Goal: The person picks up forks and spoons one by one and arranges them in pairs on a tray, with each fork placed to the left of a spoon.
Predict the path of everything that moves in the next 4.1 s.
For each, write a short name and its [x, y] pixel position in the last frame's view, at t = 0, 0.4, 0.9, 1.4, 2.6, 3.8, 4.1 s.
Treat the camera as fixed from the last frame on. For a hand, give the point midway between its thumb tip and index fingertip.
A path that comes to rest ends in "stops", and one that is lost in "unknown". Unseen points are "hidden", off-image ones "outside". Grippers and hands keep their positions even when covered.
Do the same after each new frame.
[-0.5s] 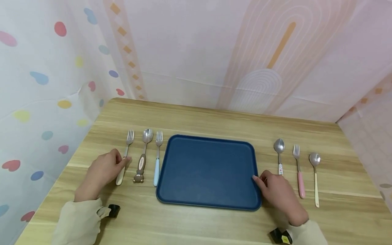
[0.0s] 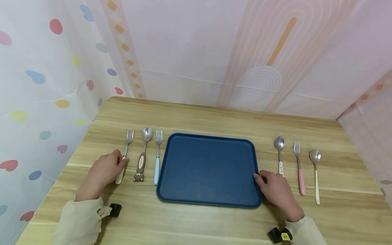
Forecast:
cream-handled fork: [125, 156] [125, 156] [123, 158] [126, 156] [171, 156] [174, 163] hidden
left hand: [117, 161] [117, 161] [115, 164] [117, 162] [161, 162] [164, 169] unknown

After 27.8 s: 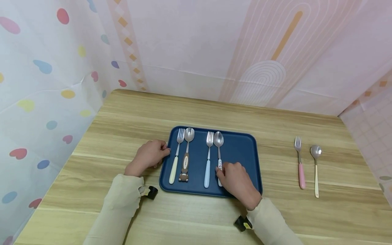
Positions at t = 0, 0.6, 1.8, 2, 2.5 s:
right hand: [211, 173] [209, 173] [215, 180] [213, 181] unknown

